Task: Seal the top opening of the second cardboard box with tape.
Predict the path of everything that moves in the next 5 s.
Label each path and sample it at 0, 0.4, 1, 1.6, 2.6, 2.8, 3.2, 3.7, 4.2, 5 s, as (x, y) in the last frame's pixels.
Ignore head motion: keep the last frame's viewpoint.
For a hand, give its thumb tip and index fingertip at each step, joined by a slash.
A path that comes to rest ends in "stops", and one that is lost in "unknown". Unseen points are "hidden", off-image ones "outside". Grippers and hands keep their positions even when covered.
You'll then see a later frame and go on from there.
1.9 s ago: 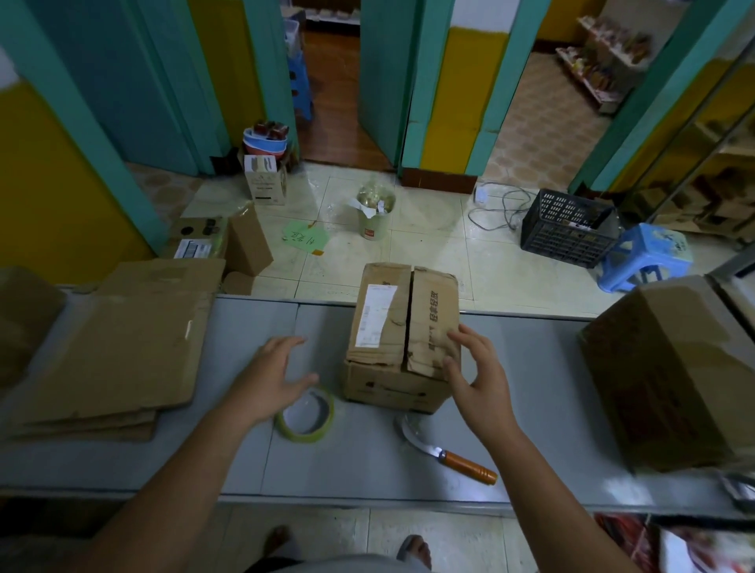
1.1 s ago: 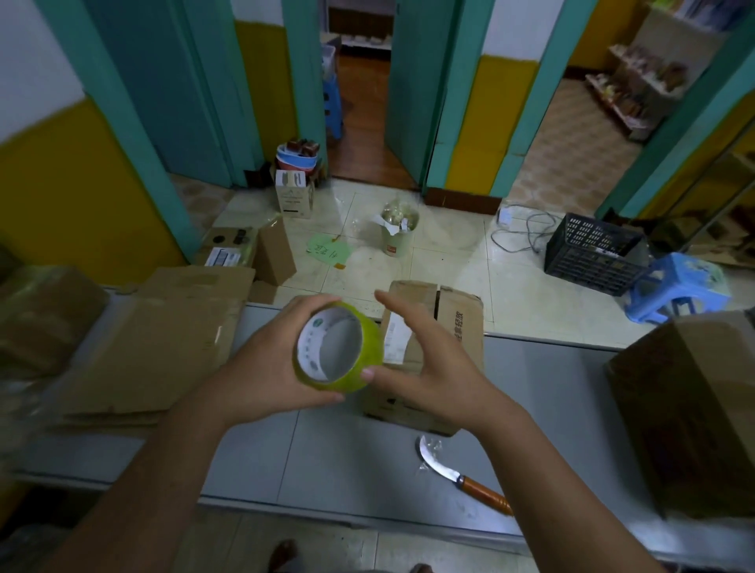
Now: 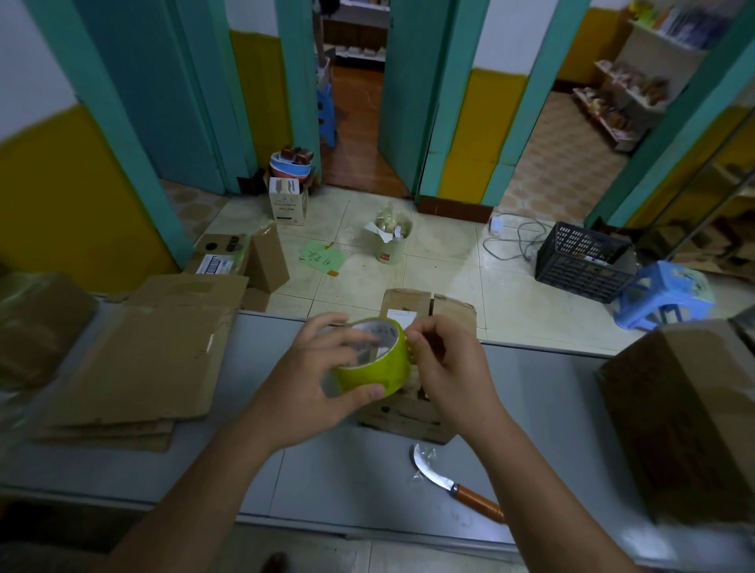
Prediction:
yellow-green tape roll: (373, 357) (359, 347) (370, 389) (386, 448) (420, 457) (415, 463) (410, 454) (415, 448) (410, 449) (406, 450)
curved knife with wooden handle: (457, 489) (457, 489) (457, 489) (457, 489) (457, 489) (457, 489) (457, 489) (457, 489) (457, 489) (505, 485)
left hand: (384, 387)/(372, 372) (390, 346)/(344, 367) (389, 353)/(351, 397) (410, 427)/(382, 465) (437, 434)/(439, 442) (432, 440)/(430, 455) (420, 433)/(424, 454) (424, 425)/(426, 447) (422, 437)/(420, 454) (411, 449)/(378, 397)
right hand: (413, 334)/(405, 341) (435, 318)/(423, 332) (464, 265)/(465, 273) (456, 252)/(455, 259) (427, 280)/(429, 284) (422, 288)/(426, 293) (428, 298)/(426, 297) (431, 288)/(435, 301) (451, 280)/(448, 284) (508, 504)/(502, 487)

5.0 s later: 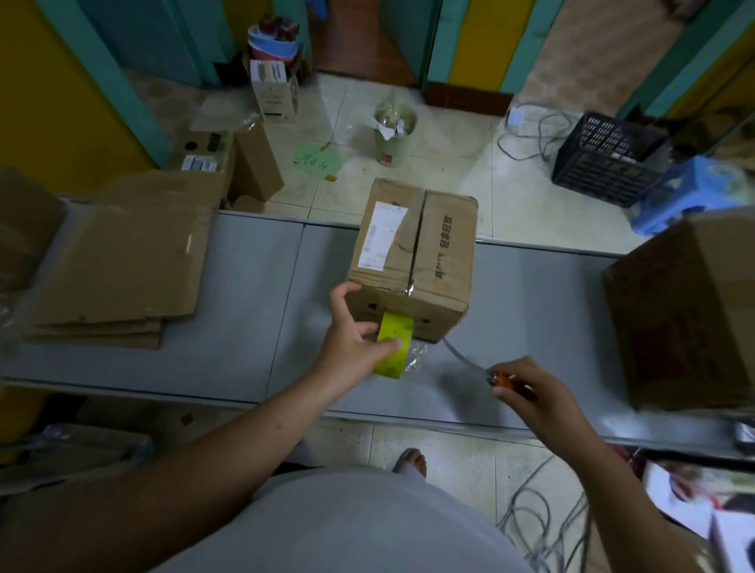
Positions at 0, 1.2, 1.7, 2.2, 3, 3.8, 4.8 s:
yellow-green tape roll: (393, 345) (377, 343) (379, 340) (376, 336) (378, 346) (368, 348) (354, 353)
curved knife with wooden handle: (493, 377) (429, 326) (431, 327) (426, 323) (429, 332) (454, 352) (457, 381)
left hand: (398, 343)/(365, 294) (397, 320)/(375, 270) (400, 323)/(376, 264) (398, 323)/(377, 260) (401, 324)/(379, 257) (392, 327)/(379, 254) (382, 342)/(373, 263)
right hand: (495, 393)/(489, 379) (434, 333)/(443, 334) (439, 334)/(447, 335) (430, 329)/(439, 329) (433, 340)/(441, 335) (457, 357)/(467, 355) (396, 306)/(408, 288)

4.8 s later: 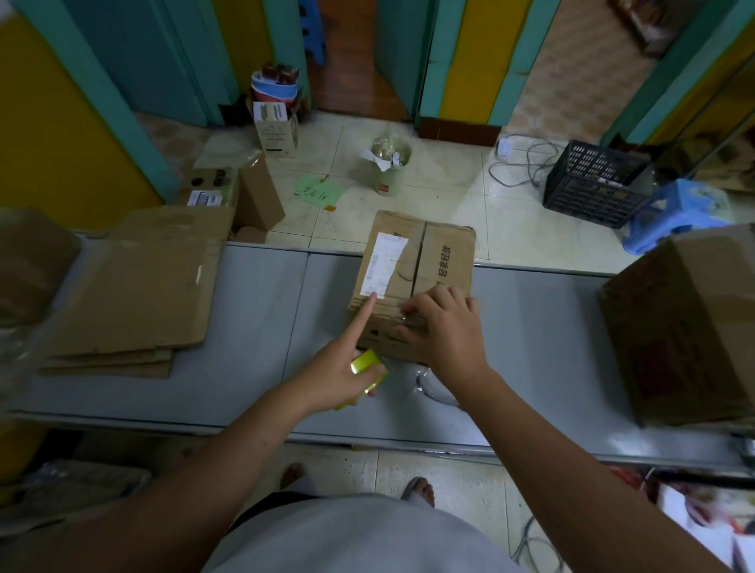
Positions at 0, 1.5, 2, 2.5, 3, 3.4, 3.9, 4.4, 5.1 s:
yellow-green tape roll: (362, 375) (376, 369) (341, 335) (310, 325) (288, 312) (290, 311) (301, 320) (323, 319) (335, 338)
left hand: (389, 363)/(378, 288) (389, 345)/(376, 350) (352, 298)/(330, 333) (328, 288)/(293, 312) (342, 298)/(289, 291) (345, 297)/(296, 294) (350, 304)/(302, 298) (358, 300)/(323, 315) (364, 326)/(369, 268)
right hand: (400, 329)/(411, 311) (431, 335)/(425, 342) (471, 298)/(469, 309) (497, 311)/(492, 316) (489, 335)/(483, 336) (485, 338)/(480, 338) (461, 344)/(459, 346) (463, 337)/(456, 355) (477, 327)/(471, 279)

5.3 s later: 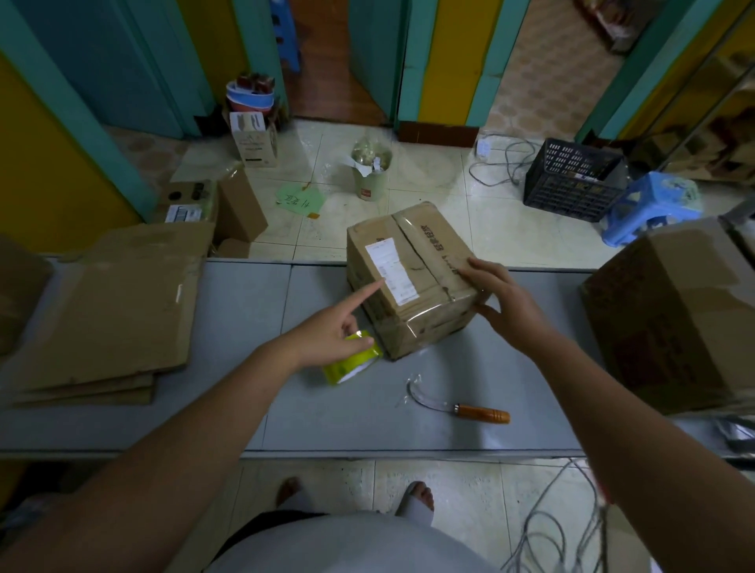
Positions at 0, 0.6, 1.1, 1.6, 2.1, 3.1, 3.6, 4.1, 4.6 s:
yellow-green tape roll: (350, 357) (355, 357) (344, 360) (352, 340) (349, 335) (317, 336) (315, 343) (301, 351) (301, 351)
curved knife with wooden handle: (457, 409) (458, 409) (420, 367) (394, 350) (410, 407) (429, 409) stops
left hand: (374, 340)/(382, 277) (378, 338)/(393, 278) (373, 339)/(391, 278) (376, 333)/(394, 277) (368, 331)/(394, 276) (341, 343)/(352, 281) (337, 339)/(336, 313) (404, 322)/(406, 293) (387, 327)/(380, 285)
right hand: (475, 313)/(462, 268) (456, 419)/(460, 405) (420, 373)/(418, 375) (398, 343)/(400, 355) (414, 410)/(425, 412) (385, 325)/(403, 300) (471, 298)/(468, 271) (462, 320)/(453, 301) (475, 321)/(481, 283)

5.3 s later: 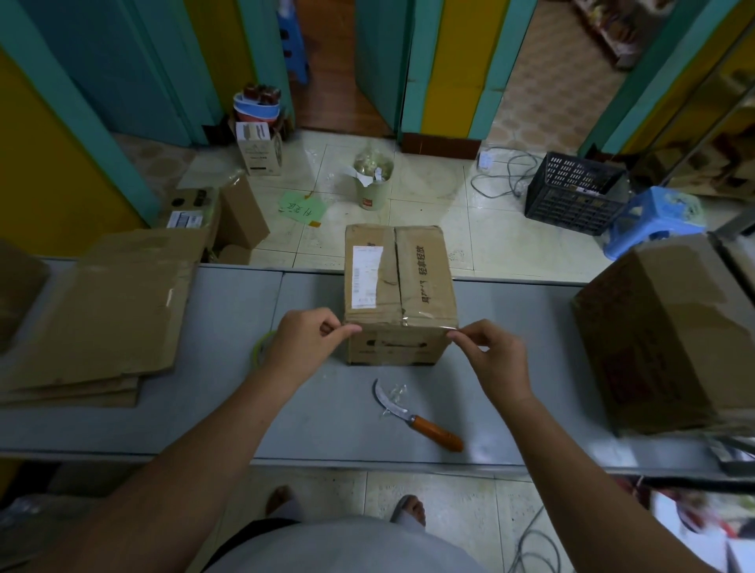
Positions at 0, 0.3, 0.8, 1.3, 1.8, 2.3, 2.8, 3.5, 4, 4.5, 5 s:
small cardboard box with white label: (400, 295) (400, 295) (400, 295) (399, 294) (399, 292) (398, 294) (397, 295) (398, 293) (404, 292) (422, 292) (422, 294)
left hand: (357, 328)/(339, 334) (342, 334)/(331, 325) (337, 339)/(339, 332) (346, 337)/(342, 331) (365, 302)/(361, 299) (332, 313)/(336, 277) (346, 333)/(365, 298) (354, 291)/(334, 272) (353, 266)/(329, 248) (388, 287)/(375, 256) (361, 298)/(324, 291)
right hand: (449, 338)/(457, 335) (460, 345)/(459, 340) (458, 347)/(462, 321) (453, 347)/(447, 314) (452, 342)/(445, 315) (454, 345)/(447, 317) (452, 346)/(445, 317) (454, 297)/(463, 285) (472, 288)/(486, 292) (469, 316)/(484, 310) (498, 268)/(511, 264)

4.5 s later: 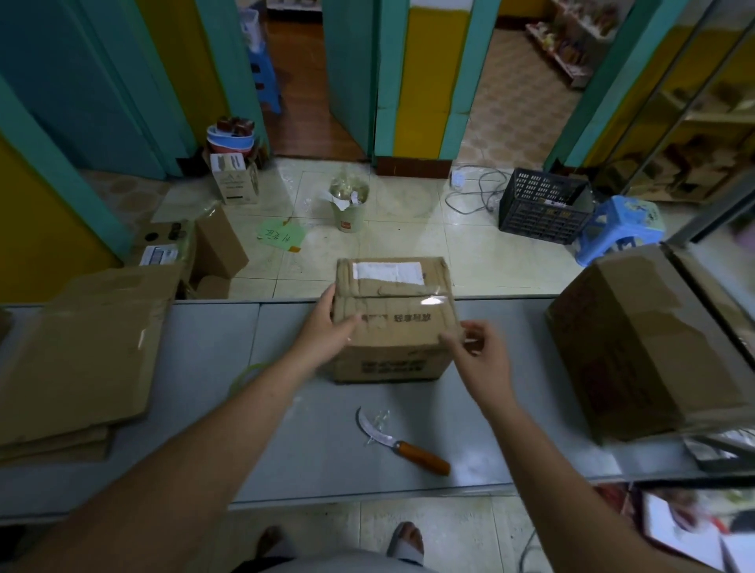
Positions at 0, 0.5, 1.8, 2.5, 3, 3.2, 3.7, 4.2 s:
yellow-green tape roll: (254, 386) (254, 386) (250, 397) (273, 388) (289, 398) (278, 412) (272, 345) (284, 341)
left hand: (362, 314)/(348, 284) (336, 327)/(299, 322) (257, 444)/(257, 419) (278, 405)/(282, 400) (325, 379)/(293, 393) (314, 362)/(263, 390) (311, 326)/(271, 337) (324, 327)/(289, 323)
right hand: (444, 337)/(458, 331) (467, 288)/(480, 283) (422, 405)/(412, 433) (327, 382)/(327, 363) (387, 351)/(380, 365) (411, 337)/(401, 348) (463, 342)/(463, 353) (459, 358)/(454, 362)

